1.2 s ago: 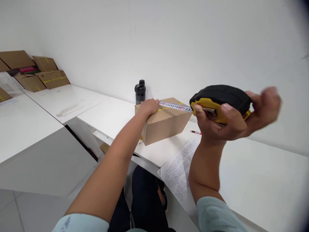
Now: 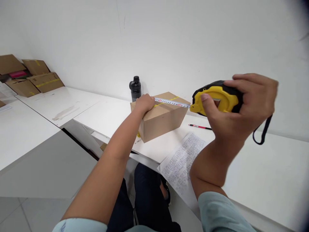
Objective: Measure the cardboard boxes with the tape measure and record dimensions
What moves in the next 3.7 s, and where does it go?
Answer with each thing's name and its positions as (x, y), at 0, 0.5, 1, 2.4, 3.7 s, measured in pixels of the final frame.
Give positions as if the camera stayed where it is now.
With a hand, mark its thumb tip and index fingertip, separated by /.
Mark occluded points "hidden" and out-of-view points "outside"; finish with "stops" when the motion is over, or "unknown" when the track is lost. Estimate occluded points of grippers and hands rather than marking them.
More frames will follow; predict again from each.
yellow and black tape measure: (217, 99) (194, 99) (188, 101) (179, 112) (176, 111)
right hand: (203, 96)/(212, 84) (186, 95)/(192, 86) (183, 99)/(186, 87) (176, 107)/(173, 100) (177, 98)/(179, 94)

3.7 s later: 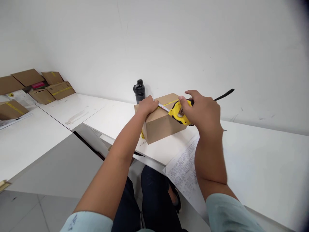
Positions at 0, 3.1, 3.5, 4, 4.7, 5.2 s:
yellow and black tape measure: (181, 112) (189, 86) (194, 86) (189, 85) (189, 88) (190, 89)
right hand: (180, 99)/(183, 95) (212, 86)/(203, 70) (218, 84)/(206, 75) (211, 79)/(196, 73) (212, 83)/(199, 77) (212, 85)/(199, 75)

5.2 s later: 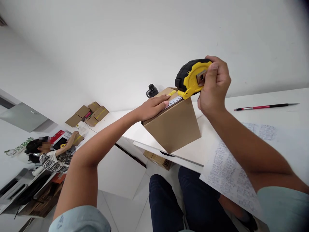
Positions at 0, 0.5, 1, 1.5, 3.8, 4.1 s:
yellow and black tape measure: (194, 77) (192, 79) (193, 79) (194, 79) (212, 72) (207, 75)
left hand: (169, 101)/(172, 98) (166, 106)/(172, 98) (165, 106)/(173, 98) (165, 106)/(173, 97) (168, 104)/(173, 96) (168, 103)/(173, 95)
right hand: (214, 66)/(201, 59) (214, 67)/(202, 62) (215, 67)/(203, 62) (215, 70)/(204, 62) (240, 62)/(227, 50) (236, 60)/(221, 57)

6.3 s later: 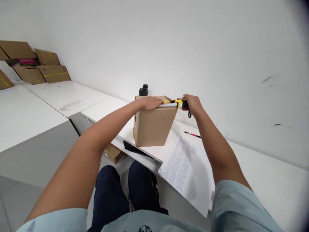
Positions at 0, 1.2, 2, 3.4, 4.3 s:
yellow and black tape measure: (183, 104) (301, 202) (218, 137) (213, 143) (213, 143)
red and black pen: (193, 135) (193, 135) (193, 135) (193, 135) (211, 151)
left hand: (161, 102)/(164, 103) (202, 155)/(197, 156) (183, 130)/(185, 129) (185, 135)/(185, 131) (183, 133)/(184, 131)
right hand: (182, 96)/(181, 99) outside/(299, 181) (227, 134)/(221, 137) (200, 131)/(199, 125) (207, 143)/(201, 147)

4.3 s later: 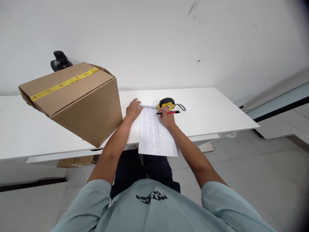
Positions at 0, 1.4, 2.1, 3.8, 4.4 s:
right hand: (163, 107)/(160, 112) (158, 108)/(161, 116) (158, 107)/(162, 115) (160, 107)/(166, 114) (161, 107)/(165, 114)

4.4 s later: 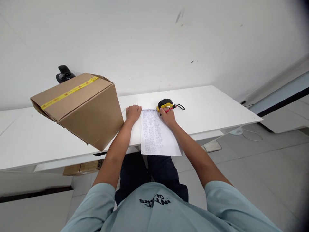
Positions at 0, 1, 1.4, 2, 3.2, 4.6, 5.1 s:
yellow and black tape measure: (166, 104) (166, 104) (166, 104) (166, 104) (166, 104) hidden (94, 83)
red and black pen: (168, 111) (168, 110) (169, 110) hidden (174, 108) (153, 137) hidden
left hand: (139, 106)/(140, 113) (139, 106)/(140, 112) (139, 106)/(141, 111) (139, 106)/(140, 112) (140, 107)/(139, 113) (88, 165)/(61, 160) (85, 125)/(75, 110)

